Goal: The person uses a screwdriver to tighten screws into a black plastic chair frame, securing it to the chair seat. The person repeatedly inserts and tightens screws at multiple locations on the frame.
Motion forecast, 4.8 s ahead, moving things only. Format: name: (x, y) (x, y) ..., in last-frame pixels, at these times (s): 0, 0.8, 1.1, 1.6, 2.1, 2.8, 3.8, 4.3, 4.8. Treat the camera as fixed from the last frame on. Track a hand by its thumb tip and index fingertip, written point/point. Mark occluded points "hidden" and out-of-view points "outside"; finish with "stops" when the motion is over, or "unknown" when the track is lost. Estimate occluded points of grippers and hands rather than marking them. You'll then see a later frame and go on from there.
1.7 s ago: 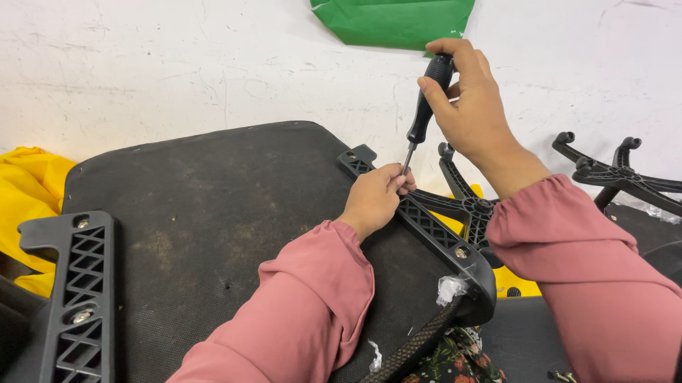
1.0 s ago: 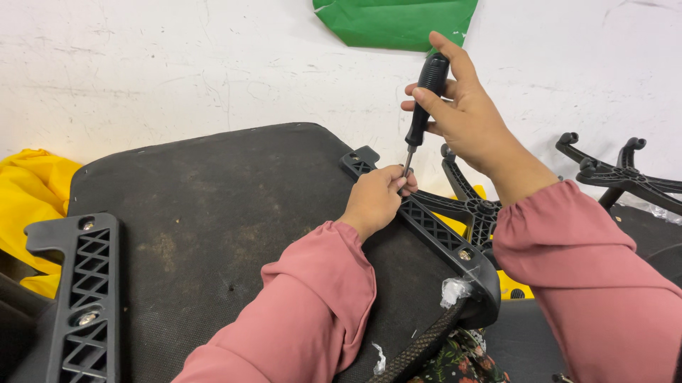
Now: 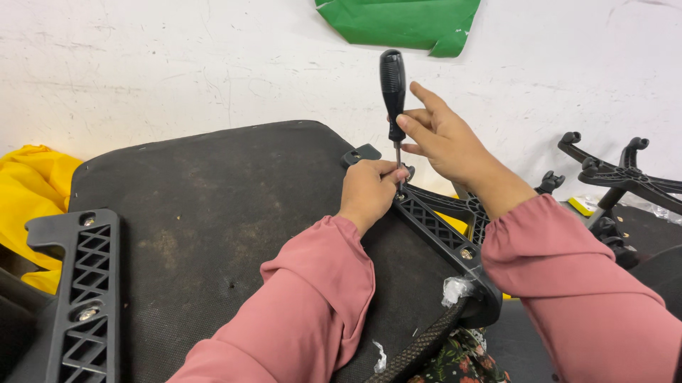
black-handled screwdriver: (395, 113) (411, 114) (402, 115) (418, 112) (400, 113) (409, 120) (405, 116) (411, 119) (417, 118)
right hand: (403, 121)/(409, 86) (395, 134)/(392, 135) (412, 136)/(398, 126) (413, 136)/(411, 120) (408, 144)/(407, 120) (393, 146)/(393, 136) (410, 127)/(395, 115) (401, 139)/(406, 124) (400, 136)/(398, 133)

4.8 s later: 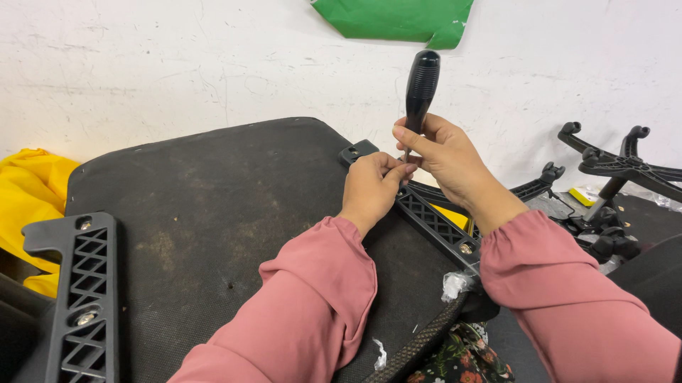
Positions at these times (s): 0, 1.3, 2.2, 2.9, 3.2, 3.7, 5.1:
left hand: (412, 167)/(405, 176) (405, 165)/(412, 173) (412, 167)/(409, 162) (407, 164)/(410, 164) (413, 166)/(403, 168) (407, 165)/(406, 171) (403, 167)/(406, 162)
right hand: (399, 131)/(397, 129) (411, 121)/(412, 99) (405, 132)/(407, 121) (405, 141)/(402, 125) stops

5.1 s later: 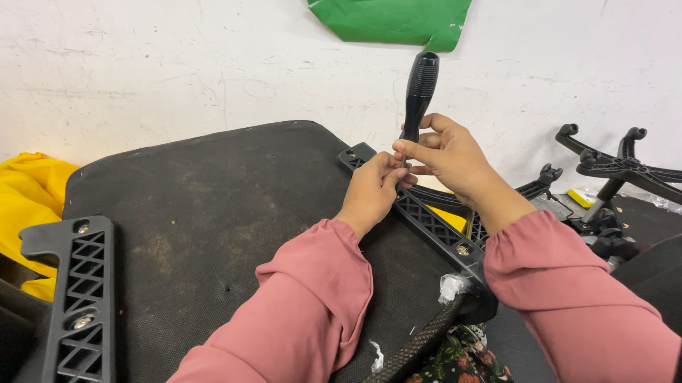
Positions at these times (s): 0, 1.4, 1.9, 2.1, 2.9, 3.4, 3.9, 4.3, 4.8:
right hand: (403, 144)/(404, 131) (399, 132)/(402, 123) (396, 126)/(405, 100) (415, 116)/(411, 82) (396, 119)/(411, 99) (395, 132)/(409, 112) (390, 132)/(421, 112) (402, 136)/(396, 122) (394, 142)/(396, 132)

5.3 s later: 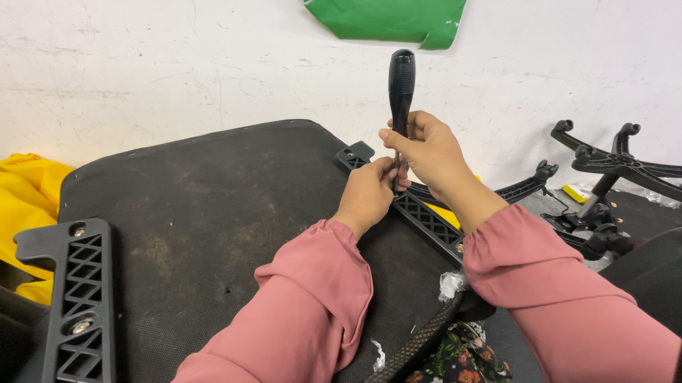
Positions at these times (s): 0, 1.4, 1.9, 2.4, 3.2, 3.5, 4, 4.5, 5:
black-handled screwdriver: (400, 113) (407, 112) (407, 114) (414, 113) (409, 113) (416, 109) (461, 134) (445, 167) (440, 171)
left hand: (391, 171)/(403, 173) (394, 170)/(405, 176) (391, 171)/(405, 175) (393, 172)/(406, 177) (393, 172)/(405, 175) (397, 171)/(407, 172) (377, 151)/(394, 157) (395, 164)/(396, 158) (380, 153)/(386, 155)
right hand: (383, 134)/(390, 129) (405, 127)/(398, 110) (394, 131)/(400, 111) (411, 127)/(404, 103) (384, 127)/(418, 117) (397, 117)/(420, 110) (463, 118)/(459, 127) (452, 152)/(445, 156) (452, 159)/(442, 162)

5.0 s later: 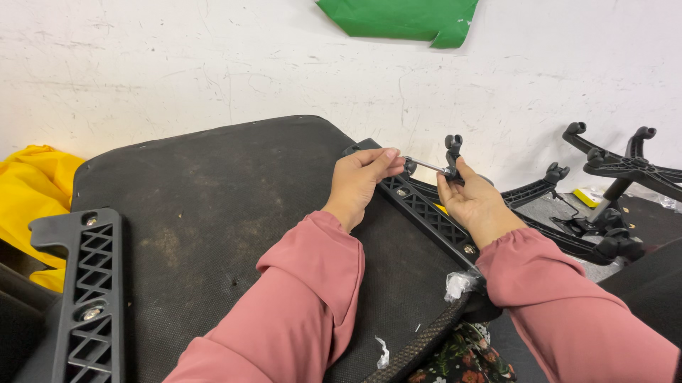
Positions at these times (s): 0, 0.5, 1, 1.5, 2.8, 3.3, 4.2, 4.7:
black-handled screwdriver: (450, 172) (450, 173) (454, 173) (457, 174) (438, 202) (427, 190) (390, 166) (390, 166)
left hand: (390, 151)/(396, 154) (391, 150)/(399, 156) (390, 150)/(397, 154) (388, 148)/(393, 151) (431, 171)/(419, 172) (427, 165)/(426, 165) (343, 134)/(356, 141) (343, 134)/(355, 141)
right hand: (462, 160)/(452, 163) (462, 162)/(453, 164) (465, 160)/(459, 162) (467, 161)/(460, 162) (571, 350)/(572, 351) (582, 382)/(576, 378) outside outside

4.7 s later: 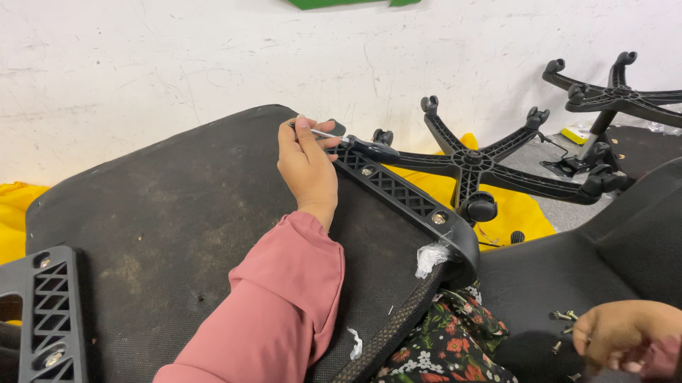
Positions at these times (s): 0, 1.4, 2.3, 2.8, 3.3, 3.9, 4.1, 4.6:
black-handled screwdriver: (356, 144) (356, 144) (306, 158) (308, 159) (313, 159) (321, 158) (322, 157) (324, 179)
small metal screw: hidden hidden hidden hidden hidden (517, 225) (455, 170) (345, 127)
left hand: (299, 120)/(315, 124) (300, 121)/(316, 125) (217, 153)/(242, 144) (219, 153)/(243, 145) (226, 151)/(249, 144) (233, 145)/(256, 139) (233, 145)/(254, 138) (234, 137)/(258, 136)
right hand: (595, 369)/(590, 357) (612, 346)/(616, 340) (618, 342)/(614, 339) (619, 342)/(617, 340) (621, 346)/(607, 343) (533, 214)/(521, 219) (481, 163)/(462, 159) (355, 111)/(350, 112)

